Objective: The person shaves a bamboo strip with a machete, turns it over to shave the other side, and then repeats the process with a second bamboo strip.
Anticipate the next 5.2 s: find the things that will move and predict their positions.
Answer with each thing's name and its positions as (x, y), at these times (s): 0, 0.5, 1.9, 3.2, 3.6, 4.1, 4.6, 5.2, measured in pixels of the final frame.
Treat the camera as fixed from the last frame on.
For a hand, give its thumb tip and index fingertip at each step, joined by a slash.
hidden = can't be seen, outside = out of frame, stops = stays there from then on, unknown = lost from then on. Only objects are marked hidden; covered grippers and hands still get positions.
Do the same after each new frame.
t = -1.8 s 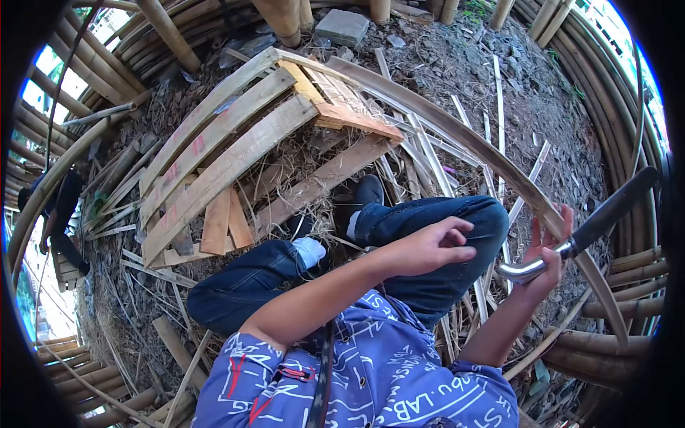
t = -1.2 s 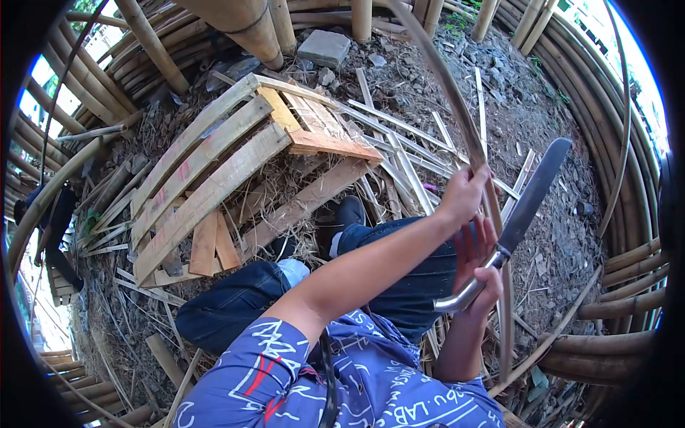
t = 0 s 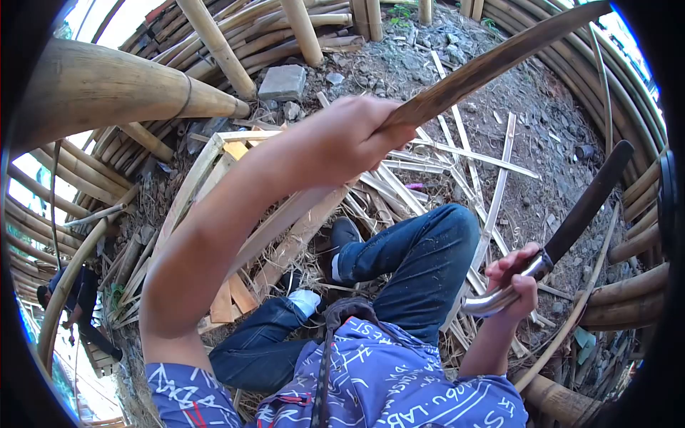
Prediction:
machete with metal handle: (569, 230) (552, 224) (352, 196) (479, 113) (315, 178) (311, 196) (317, 175) (393, 127)
long flat bamboo strip: (380, 132) (368, 249) (360, 272) (296, 276) (326, 283) (342, 274) (342, 274) (326, 279)
left hand: (415, 132)/(389, 143) (369, 258)/(368, 267) (362, 276)/(355, 297) (292, 278)/(296, 298) (328, 284)/(324, 304) (348, 278)/(343, 296) (344, 277)/(341, 293) (326, 286)/(330, 299)
right hand: (519, 275)/(524, 245) (492, 253)/(501, 246) (436, 225)/(443, 218) (464, 205)/(464, 203) (408, 246)/(411, 239) (405, 242)/(405, 229) (412, 221)/(413, 211) (431, 208)/(431, 204)

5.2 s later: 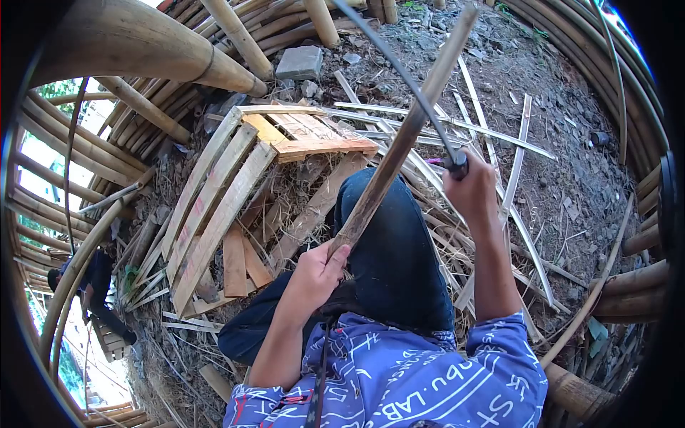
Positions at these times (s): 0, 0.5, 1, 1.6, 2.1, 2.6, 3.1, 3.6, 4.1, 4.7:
machete with metal handle: (412, 88) (320, 172) (333, 177) (358, 163) (378, 170) (506, 118) (324, 184) (338, 156) (382, 114) (513, 107)
long flat bamboo strip: (346, 238) (356, 227) (355, 231) (347, 237) (337, 247) (286, 255) (352, 229) (369, 221) (354, 232) (294, 261)
left hand: (346, 244)/(349, 260) (359, 230)/(345, 242) (359, 234)/(343, 246) (349, 241)/(338, 248) (337, 250)/(326, 262) (282, 261)/(284, 267) (351, 234)/(340, 242) (368, 226)/(355, 241) (358, 233)/(344, 247) (291, 270)/(291, 283)
right hand: (452, 167)/(452, 163) (419, 187)/(425, 175) (422, 181)/(432, 164) (448, 168)/(458, 161) (461, 170)/(472, 164) (509, 173)/(511, 172) (434, 204)/(441, 194) (436, 187)/(443, 176) (461, 164)/(470, 156) (516, 145)/(520, 150)

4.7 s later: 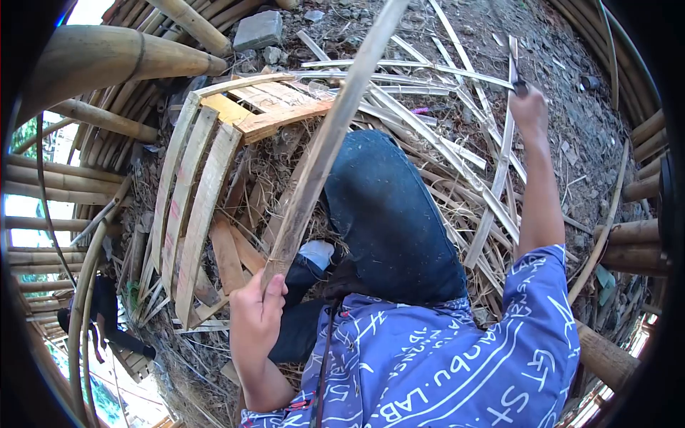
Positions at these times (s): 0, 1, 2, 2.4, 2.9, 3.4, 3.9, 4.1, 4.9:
machete with metal handle: (507, 48) (346, 86) (346, 79) (312, 153) (377, 48) (505, 69) (307, 183) (308, 128) (358, 57)
long flat bamboo strip: (280, 260) (329, 248) (361, 207) (368, 199) (353, 214) (316, 234) (346, 207) (346, 208) (329, 227)
left hand: (279, 272)/(283, 284) (327, 254)/(314, 268) (360, 214)/(356, 239) (373, 202)/(361, 227) (354, 221)/(347, 243) (318, 240)/(316, 264) (349, 208)/(340, 226) (346, 213)/(335, 228) (327, 235)/(317, 251)
right hand: (515, 90)/(519, 95) (462, 111)/(468, 107) (448, 163)/(454, 156) (431, 158)/(442, 141) (474, 100)/(478, 93) (498, 132)/(498, 129) (422, 184)/(426, 164) (433, 149)/(441, 134) (463, 102)/(467, 96)

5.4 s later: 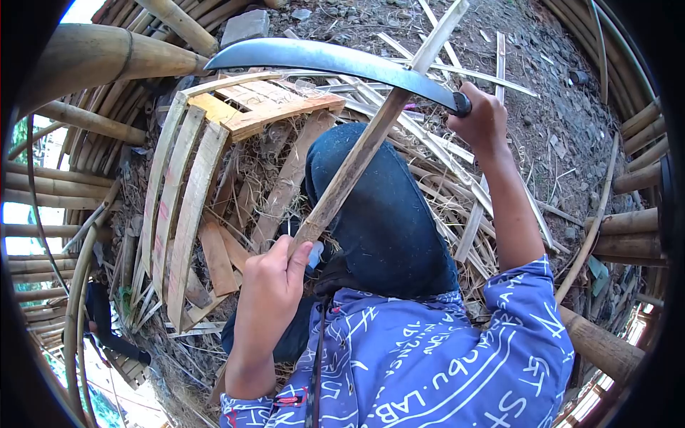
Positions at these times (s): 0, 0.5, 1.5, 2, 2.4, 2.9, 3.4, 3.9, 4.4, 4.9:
machete with metal handle: (359, 64) (374, 69) (387, 66) (455, 33) (480, 70) (372, 55) (292, 134) (352, 42) (507, 58) (470, 45)
long flat bamboo strip: (308, 232) (299, 245) (285, 254) (295, 226) (291, 232) (296, 224) (340, 189) (334, 194) (281, 227) (341, 185)
left hand: (307, 242)/(297, 257) (299, 252)/(291, 268) (286, 260)/(277, 279) (293, 236)/(281, 259) (290, 240)/(286, 258) (294, 229)/(298, 251) (336, 200)/(329, 219) (331, 208)/(325, 223) (280, 236)/(281, 257) (339, 191)/(330, 218)
right hand: (456, 109)/(462, 97) (464, 111)/(470, 97) (468, 100)/(472, 91) (485, 75)/(486, 80) (486, 85)/(487, 82) (437, 137)/(440, 135) (416, 148)/(422, 137) (457, 87)/(463, 83) (501, 121)/(506, 131) (439, 126)/(444, 131)

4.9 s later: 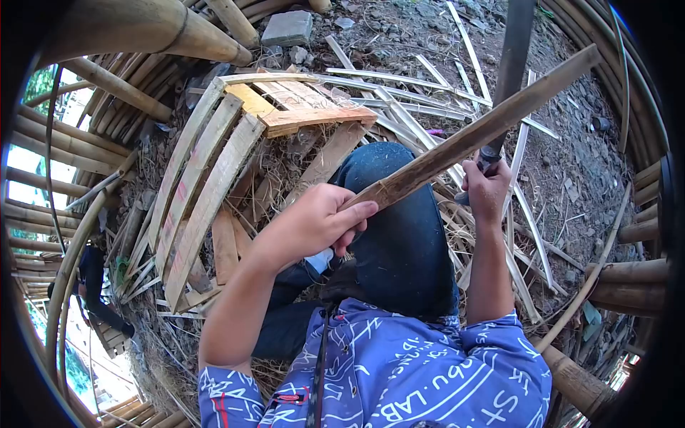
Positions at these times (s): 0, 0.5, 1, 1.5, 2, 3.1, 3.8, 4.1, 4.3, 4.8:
machete with metal handle: (508, 86) (541, 161) (534, 121) (479, 120) (470, 131) (468, 137) (451, 158) (443, 159) (419, 171) (417, 176)
long flat bamboo strip: (375, 198) (375, 195) (380, 202) (388, 204) (392, 201) stops
left hand: (373, 204)/(359, 228) (368, 204)/(351, 224) (365, 216)/(345, 224) (367, 221)/(348, 227) (369, 218)/(355, 223) (370, 217)/(356, 221) (378, 214)/(360, 221) stops
right hand: (468, 157)/(472, 163) (505, 165)/(507, 170) (477, 194)/(486, 189) (450, 211)/(458, 205) (442, 221)/(452, 208) (442, 222)/(452, 210) (419, 234)/(430, 222) (412, 237)/(423, 224) (403, 252)/(410, 235) (395, 260)/(401, 245)

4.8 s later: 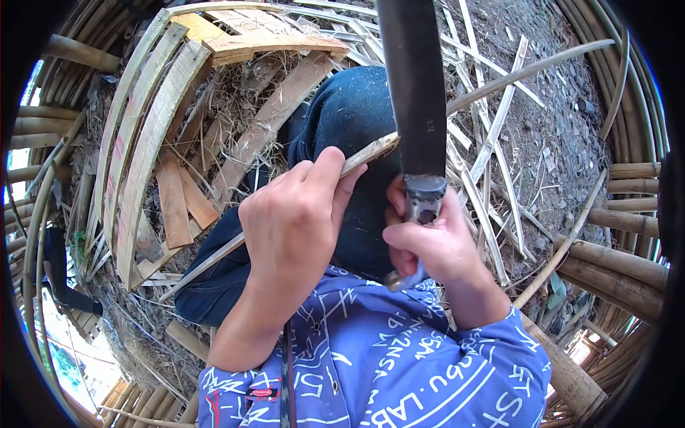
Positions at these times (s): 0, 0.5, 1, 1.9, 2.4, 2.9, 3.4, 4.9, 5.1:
machete with metal handle: (421, 118) (421, 124) (418, 141) (503, 109) (505, 54) (422, 2) (331, 86) (316, 85) (318, 92)
long flat bamboo strip: (385, 144) (387, 148) (383, 146) (354, 156) (324, 178) (328, 184) (338, 187) (343, 202) (341, 203)
left hand: (359, 165)/(332, 173) (354, 168)/(332, 171) (354, 169)/(330, 170) (341, 173)/(318, 178) (322, 189)/(295, 197) (327, 195)/(304, 213) (340, 197)/(312, 213) (343, 214)/(317, 229) (339, 217)/(312, 234)
right hand: (385, 231)/(393, 209) (389, 238)/(399, 217) (395, 258)/(406, 236) (452, 212)/(464, 194) (487, 147)/(496, 142) (472, 138)/(483, 124) (455, 124)/(474, 113) (448, 131)/(463, 118) (453, 125)/(469, 114)

